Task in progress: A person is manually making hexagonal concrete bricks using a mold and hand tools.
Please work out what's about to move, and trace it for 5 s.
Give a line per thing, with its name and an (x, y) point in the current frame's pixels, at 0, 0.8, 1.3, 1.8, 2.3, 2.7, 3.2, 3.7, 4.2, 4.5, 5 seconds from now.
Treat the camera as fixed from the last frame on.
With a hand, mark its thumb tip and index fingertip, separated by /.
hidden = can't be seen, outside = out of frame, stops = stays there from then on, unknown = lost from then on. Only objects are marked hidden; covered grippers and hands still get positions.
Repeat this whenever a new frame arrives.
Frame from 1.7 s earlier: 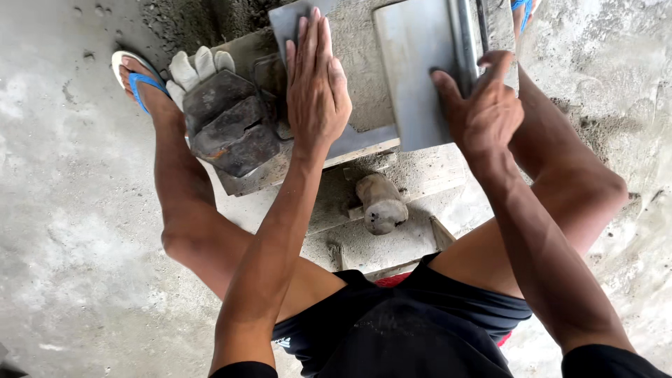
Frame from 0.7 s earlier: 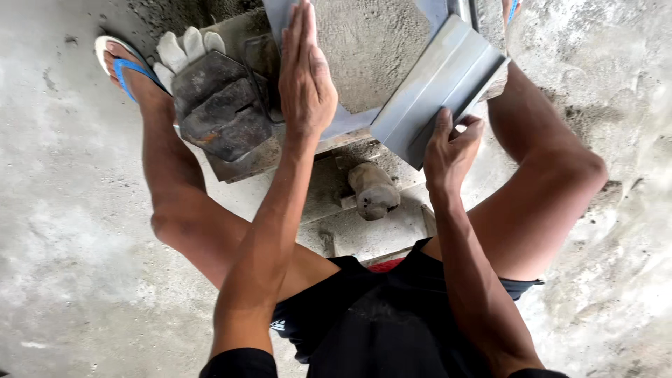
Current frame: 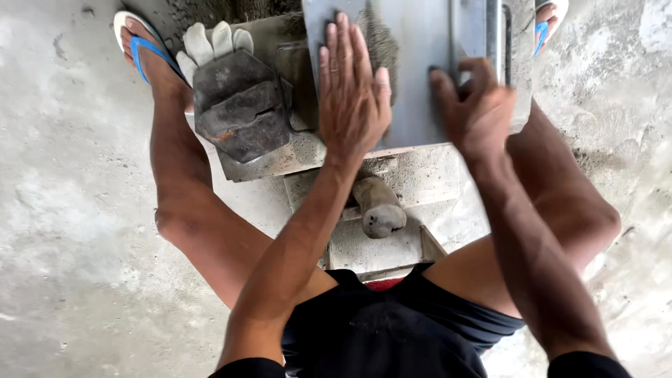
flat metal scraper: (422, 68) outside (613, 209) (609, 202) (604, 196) (601, 190) stops
dark hexagonal press plate with handle: (240, 106) (240, 106) (240, 106) (240, 106) (256, 113) (283, 90) (412, 69) (403, 74) (411, 69) (395, 78) (406, 72)
steel pipe: (494, 42) (494, 42) (494, 42) (494, 42) (494, 42) (494, 42) (498, 42) (498, 104) (564, 65) (467, 90) (439, 151)
left hand: (378, 69)/(352, 27) outside outside (357, 55)/(356, 44) (287, 122)/(257, 100) (320, 102)/(282, 62) (443, 93)/(426, 62) (445, 94)/(440, 20) (416, 137)/(372, 35) (415, 134)/(371, 39) (409, 141)/(370, 48)
right hand: (439, 73)/(458, 77) outside (583, 199)/(617, 194) (432, 84)/(417, 61) (361, 115)/(353, 98) (531, 96)/(533, 86) (518, 84)/(513, 78) (500, 127)/(522, 95) (509, 115)/(596, 93) (423, 113)/(427, 120) (423, 125)/(418, 149)

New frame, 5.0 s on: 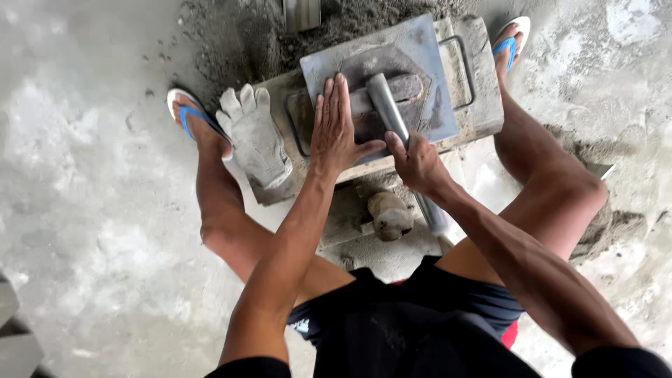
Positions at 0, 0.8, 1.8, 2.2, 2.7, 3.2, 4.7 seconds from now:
dark hexagonal press plate with handle: (380, 97) (379, 97) (375, 113) (391, 154) (362, 117) (405, 234) (409, 233)
square metal mold with side handles: (378, 92) (378, 92) (374, 110) (387, 146) (368, 118) (402, 227) (370, 212)
steel pipe: (405, 150) (411, 147) (474, 70) (468, 76) stops
left hand: (389, 150)/(343, 84) (391, 151)/(344, 83) (285, 94)/(289, 113) (303, 156)/(298, 155) (283, 95)/(281, 100) (322, 221)/(330, 224) (300, 151)/(271, 131)
right hand: (389, 132)/(393, 153) (393, 131)/(398, 152) (464, 77)/(476, 69) (445, 59)/(446, 67) (452, 98)/(446, 111) (467, 183)/(442, 199) unknown

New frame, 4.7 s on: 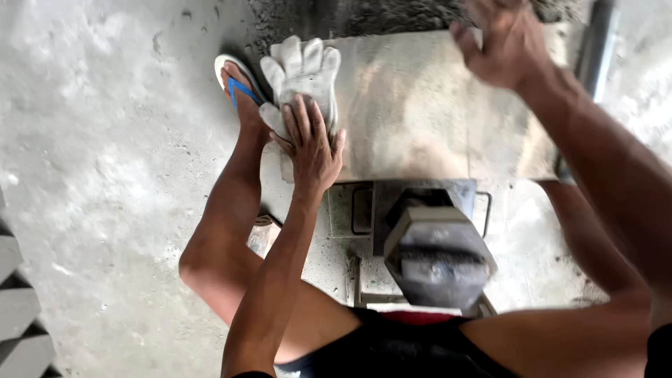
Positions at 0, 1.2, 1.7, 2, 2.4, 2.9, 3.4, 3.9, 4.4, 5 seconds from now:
dark hexagonal press plate with handle: (441, 262) (352, 158) (311, 111) (311, 111) (311, 111) (311, 111) hidden hidden hidden hidden
hexagonal concrete brick: (433, 223) (433, 223) (433, 223) (433, 223) (435, 247) hidden hidden hidden outside outside
left hand: (341, 130)/(315, 97) (366, 184)/(354, 146) (349, 177)/(347, 158) (338, 226)/(363, 211) (355, 217)/(386, 216) outside unknown

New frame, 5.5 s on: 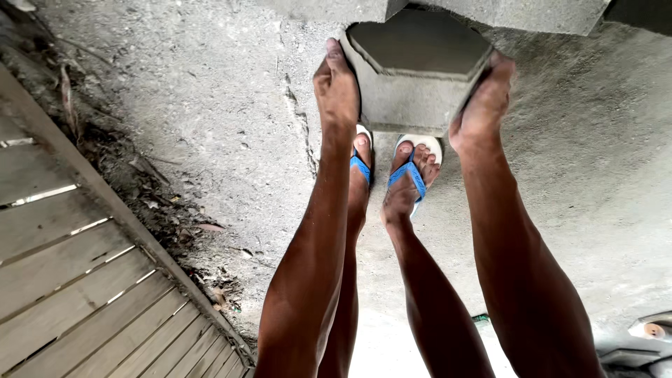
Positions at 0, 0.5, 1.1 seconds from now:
hexagonal concrete brick: (415, 71) (415, 56) (415, 55)
left hand: (330, 44)/(359, 76) (330, 37)/(346, 62) (330, 39)/(340, 64)
right hand: (495, 56)/(479, 84) (495, 40)/(480, 55) (485, 46)/(470, 47)

